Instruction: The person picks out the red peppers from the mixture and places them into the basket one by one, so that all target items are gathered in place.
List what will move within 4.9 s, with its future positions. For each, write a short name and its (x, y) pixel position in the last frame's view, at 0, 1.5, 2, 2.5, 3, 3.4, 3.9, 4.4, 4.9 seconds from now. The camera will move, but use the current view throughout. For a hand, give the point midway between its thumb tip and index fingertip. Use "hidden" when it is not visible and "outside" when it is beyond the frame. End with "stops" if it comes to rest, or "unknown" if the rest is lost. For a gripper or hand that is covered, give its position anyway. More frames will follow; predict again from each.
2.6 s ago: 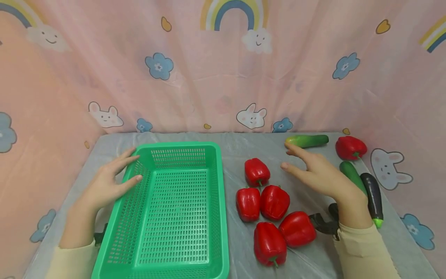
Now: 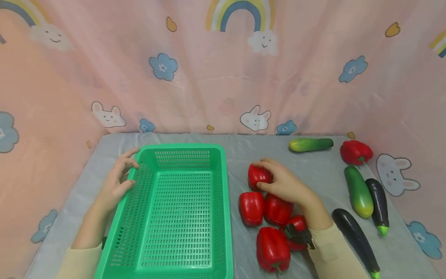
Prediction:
red bell pepper: (260, 177) (245, 164) (230, 158) (212, 154) (189, 153) (174, 156) (163, 161) (160, 168) (159, 172)
right hand: (261, 174) (248, 162) (232, 156) (213, 152) (191, 151) (176, 154) (166, 160) (162, 167) (162, 170)

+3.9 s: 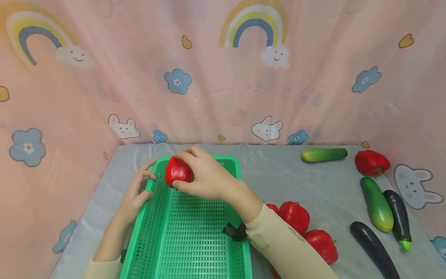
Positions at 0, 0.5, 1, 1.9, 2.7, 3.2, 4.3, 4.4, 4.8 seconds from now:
red bell pepper: (179, 172) (175, 179) (174, 182) (174, 187) stops
right hand: (181, 171) (177, 177) (176, 180) (177, 186) (177, 187) (177, 185) (182, 183) (185, 183) (199, 182)

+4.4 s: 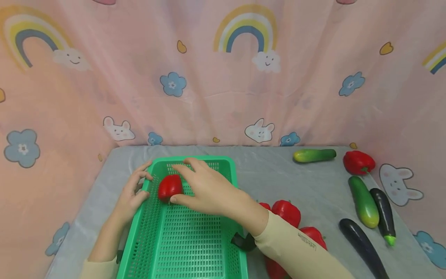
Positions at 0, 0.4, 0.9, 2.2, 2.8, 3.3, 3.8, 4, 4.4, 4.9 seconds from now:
red bell pepper: (261, 213) (261, 213) (261, 213) (261, 213) (265, 217) (264, 220) stops
right hand: (180, 182) (193, 181) (213, 183) (253, 211) (256, 216) (258, 219) (258, 220) (257, 219) (258, 216) (256, 215)

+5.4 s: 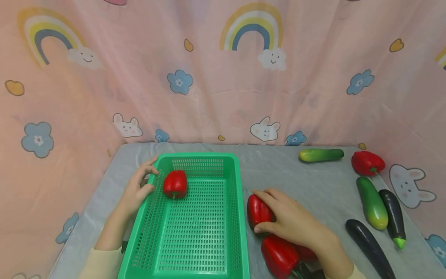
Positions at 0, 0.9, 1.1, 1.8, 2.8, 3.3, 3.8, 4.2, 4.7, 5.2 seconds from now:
red bell pepper: (261, 212) (259, 206) (258, 204) (255, 194) (235, 191) (227, 186) (219, 180) (216, 178) (209, 175) (199, 177)
right hand: (259, 210) (256, 206) (255, 205) (253, 195) (231, 194) (224, 188) (217, 182) (214, 178) (208, 173) (200, 175)

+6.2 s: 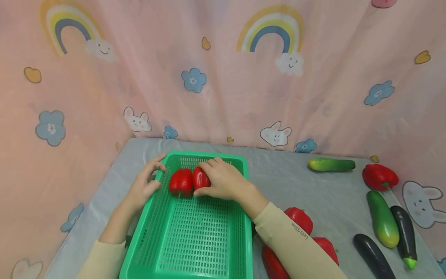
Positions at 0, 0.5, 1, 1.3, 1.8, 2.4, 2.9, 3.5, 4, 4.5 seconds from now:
right hand: (203, 180) (202, 180) (203, 182) (204, 183) (203, 183) (203, 183) (202, 175) (210, 171) (214, 168) (233, 166)

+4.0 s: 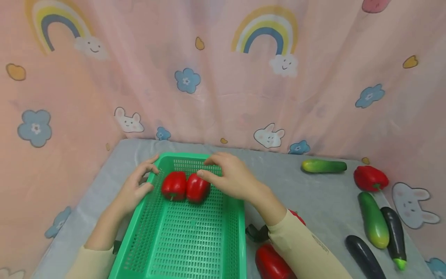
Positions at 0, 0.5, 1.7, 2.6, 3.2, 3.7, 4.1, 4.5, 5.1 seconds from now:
right hand: (208, 170) (227, 167) (270, 191) (287, 207) (287, 221) (286, 225) stops

